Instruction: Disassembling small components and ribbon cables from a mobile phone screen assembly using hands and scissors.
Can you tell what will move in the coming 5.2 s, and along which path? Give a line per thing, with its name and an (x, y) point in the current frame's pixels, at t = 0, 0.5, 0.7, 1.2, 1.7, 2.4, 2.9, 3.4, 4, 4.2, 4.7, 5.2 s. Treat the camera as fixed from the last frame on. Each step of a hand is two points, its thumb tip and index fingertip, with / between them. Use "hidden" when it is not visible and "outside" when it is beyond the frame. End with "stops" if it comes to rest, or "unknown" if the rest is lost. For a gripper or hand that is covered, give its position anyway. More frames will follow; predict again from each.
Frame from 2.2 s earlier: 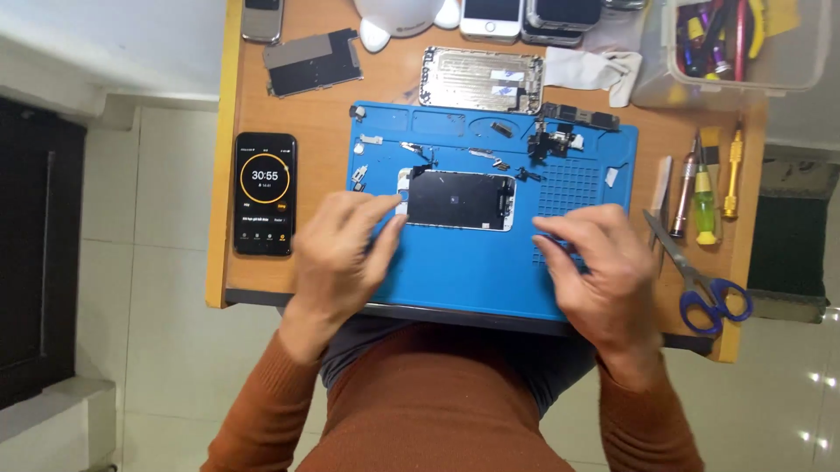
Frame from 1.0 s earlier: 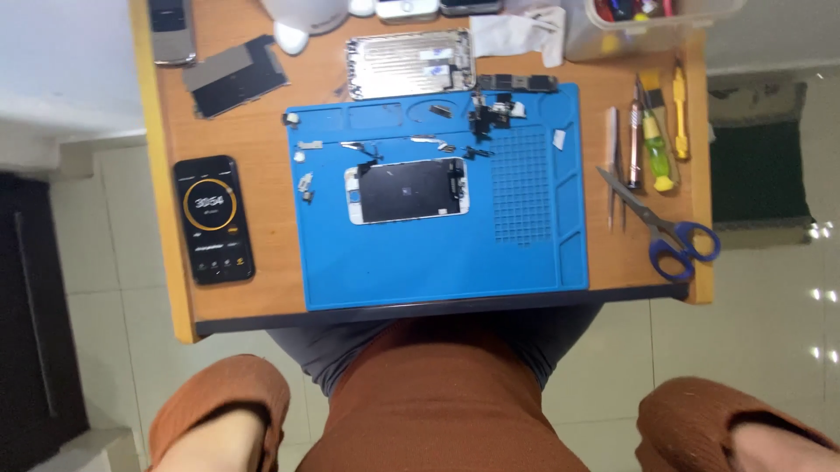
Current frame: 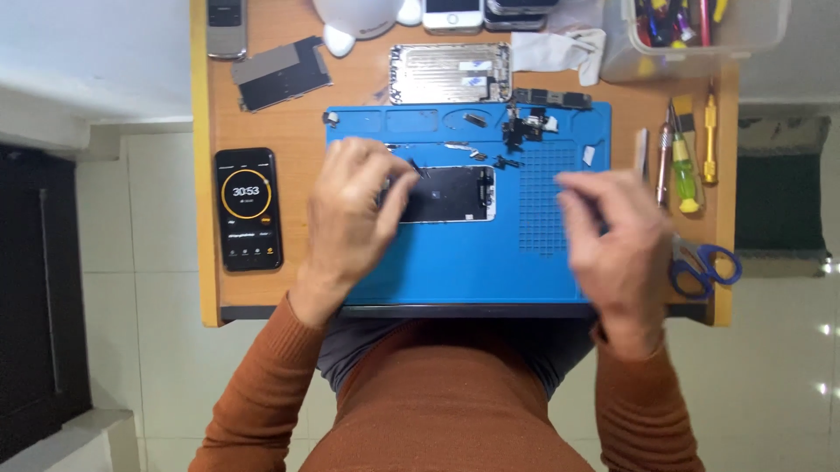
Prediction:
small black tape piece with white backing: (588, 155) (588, 155) (592, 152) (586, 165) (555, 183) (575, 180) (560, 198) (549, 206) (555, 211) (532, 220) (477, 202) (467, 176)
small black ribbon cable: (454, 190) (508, 214) (509, 213) (515, 214) hidden hidden (506, 215) (511, 212) (525, 214) (510, 197) (481, 174) (469, 157)
left hand: (416, 175)/(412, 179) (484, 200)/(488, 196) (484, 197)/(494, 196) (509, 192)/(525, 182) (543, 185)/(547, 187) (542, 189)/(543, 202) (499, 220)/(501, 209) (497, 211)/(503, 208) (511, 203)/(515, 206) (492, 187)/(501, 188) (459, 169)/(467, 165) (451, 155)/(456, 134)
right hand: (568, 190)/(561, 178) (602, 168)/(607, 152) (598, 164)/(603, 157) (601, 168)/(598, 168) (576, 189)/(564, 188) (579, 184)/(574, 186) (561, 204)/(564, 197) (552, 212)/(549, 203) (561, 211)/(558, 193) (543, 216)/(537, 201) (483, 200)/(480, 186) (478, 175)/(471, 165)

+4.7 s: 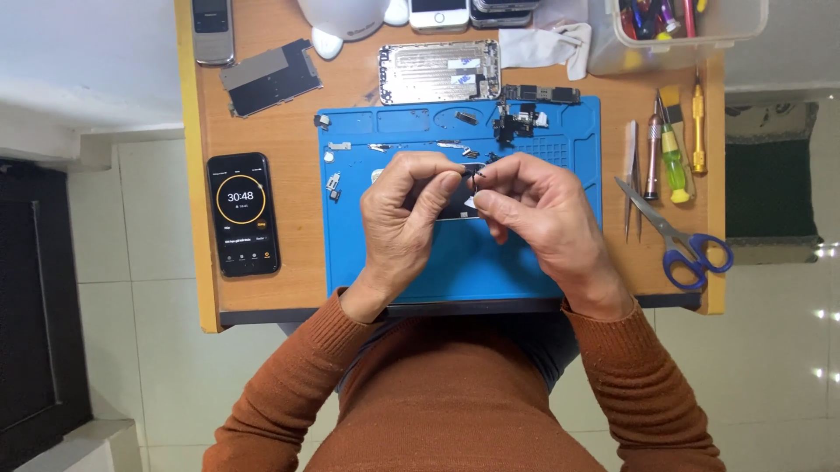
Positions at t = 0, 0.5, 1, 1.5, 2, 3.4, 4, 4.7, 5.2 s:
small black tape piece with white backing: (471, 202) (461, 177) (461, 178) (472, 176) (489, 159) (485, 159) (481, 163) (480, 167) (478, 170)
small black ribbon cable: (474, 174) (462, 158) (461, 158) (465, 162) (472, 169) (474, 174) (477, 178) stops
left hand: (452, 170)/(459, 166) (444, 157)/(448, 136) (447, 157)/(451, 141) (454, 162)/(456, 150) (463, 165)/(464, 150) (466, 173)/(467, 158) (468, 177)/(474, 162) stops
right hand: (477, 200)/(474, 186) (471, 175)/(464, 166) (471, 175)/(463, 168) (481, 175)/(473, 167) (497, 160)/(492, 144) (496, 160)/(492, 148) (487, 165)/(485, 151) (485, 164)/(482, 151) (479, 170)/(478, 154)

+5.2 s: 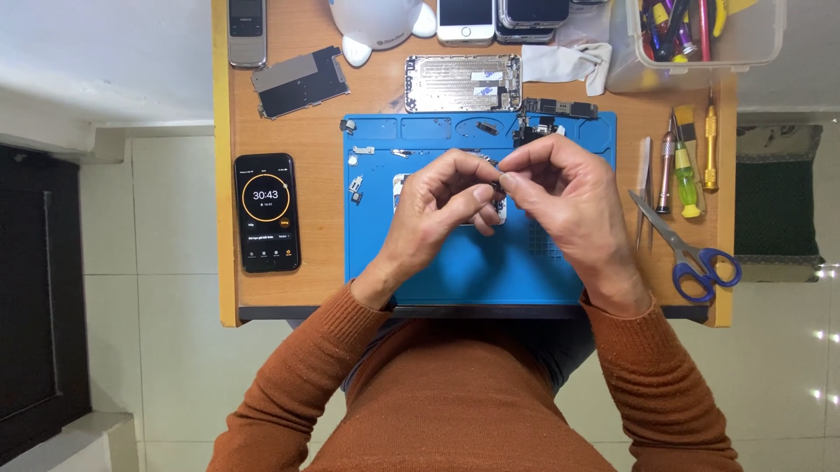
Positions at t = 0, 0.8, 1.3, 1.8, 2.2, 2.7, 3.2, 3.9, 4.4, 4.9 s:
left hand: (493, 189)/(500, 175) (490, 187)/(492, 174) (486, 188)/(497, 192) (509, 208)/(494, 186) (493, 193)/(497, 182) (494, 197)/(499, 186) (491, 192)/(495, 186) (497, 199)/(503, 193) stops
right hand: (502, 178)/(502, 163) (529, 172)/(517, 162) (504, 193)/(500, 188) (514, 197)/(513, 196) (511, 200)/(509, 200) (512, 199)/(508, 202) (517, 194)/(509, 190) (516, 191)/(511, 200) stops

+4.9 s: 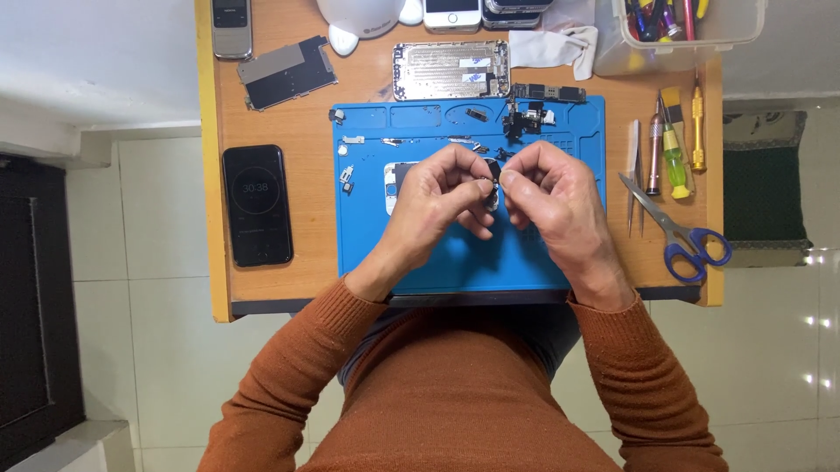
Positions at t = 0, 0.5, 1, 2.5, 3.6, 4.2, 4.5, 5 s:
blue-handled scissors: (672, 228) (672, 228) (676, 233) (555, 220) (540, 212) (531, 217) stops
small black tape piece with white backing: (493, 168) (492, 168) (493, 162) (508, 175) (513, 186) (503, 188) stops
small black ribbon cable: (496, 190) (493, 191) (497, 188) (511, 201) (515, 212) (505, 214) stops
left hand: (490, 185)/(494, 177) (488, 183)/(492, 176) (491, 176)/(490, 176) (505, 191)/(503, 186) (511, 203)/(509, 192) (498, 205)/(500, 196) stops
right hand: (506, 177)/(502, 183) (504, 179)/(501, 183) (691, 236)/(704, 219) (559, 267)/(555, 213) (549, 260)/(541, 207) (540, 262)/(532, 210) stops

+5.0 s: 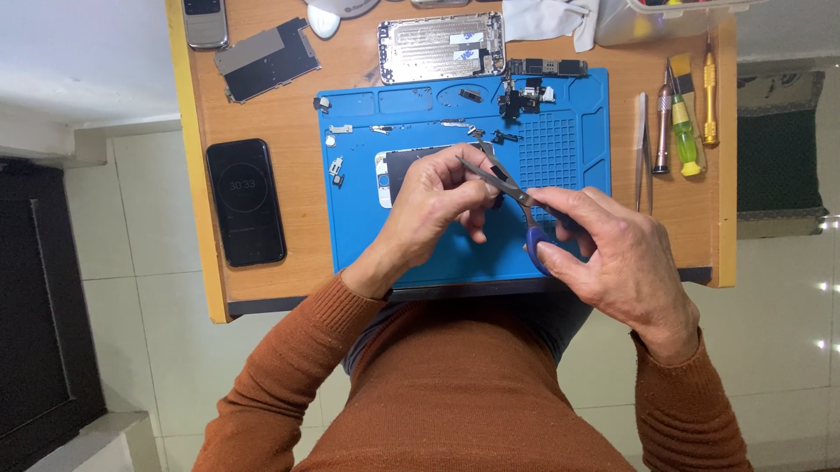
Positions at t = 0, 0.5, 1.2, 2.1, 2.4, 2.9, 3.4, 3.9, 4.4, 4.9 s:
blue-handled scissors: (529, 203) (532, 202) (590, 163) (545, 161) (540, 162) (556, 209) (519, 223) (523, 223) (520, 212) (517, 198)
small black tape piece with white backing: (499, 174) (499, 178) (506, 185) (507, 185) (503, 188) (465, 147) (475, 140) (473, 137) (494, 158) (499, 166)
small black ribbon cable: (499, 201) (500, 199) (504, 168) (511, 205) (511, 207) (486, 152) (497, 141) (497, 139) (517, 158) (528, 167)
left hand: (492, 189)/(493, 182) (492, 192)/(498, 183) (491, 176)/(507, 168) (499, 179)/(505, 167) (497, 189)/(500, 171) (457, 151)/(465, 158) (465, 145)/(476, 154) (466, 142)/(475, 151) (487, 161)/(494, 166) (493, 170)/(502, 174)
right hand: (543, 246)/(531, 194) (537, 252)/(533, 193) (533, 204)/(561, 159) (517, 205)/(525, 149) (515, 206)/(520, 151) (546, 242)/(538, 211) (512, 260)/(512, 231) (514, 263)/(516, 228) (508, 245)/(510, 208) (509, 244)/(503, 201)

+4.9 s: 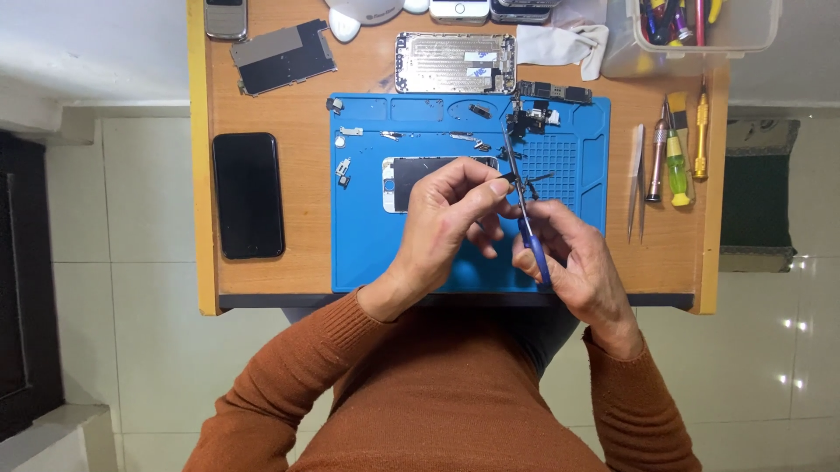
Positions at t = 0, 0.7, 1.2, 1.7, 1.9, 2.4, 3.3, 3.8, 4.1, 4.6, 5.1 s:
blue-handled scissors: (524, 212) (522, 213) (520, 217) (535, 223) (571, 219) (585, 216) (621, 204) stops
small black tape piece with white backing: (509, 180) (508, 179) (506, 176) (504, 184) (495, 191) (534, 197) (597, 179) outside outside outside outside
small black ribbon cable: (532, 184) (531, 185) (526, 180) (483, 152) stops
left hand: (504, 183)/(511, 188) (505, 182)/(510, 189) (501, 180)/(507, 187) (499, 188)/(506, 195) (493, 194)/(499, 200) (530, 201)/(529, 200) (597, 186)/(592, 184) (600, 206)/(605, 200) (601, 206)/(604, 206) stops
right hand: (511, 256)/(507, 214) (510, 255)/(504, 220) (508, 256)/(502, 221) (515, 258)/(522, 222) (547, 258)/(583, 212) (565, 248)/(584, 225) (606, 184)/(606, 184) outside outside outside outside

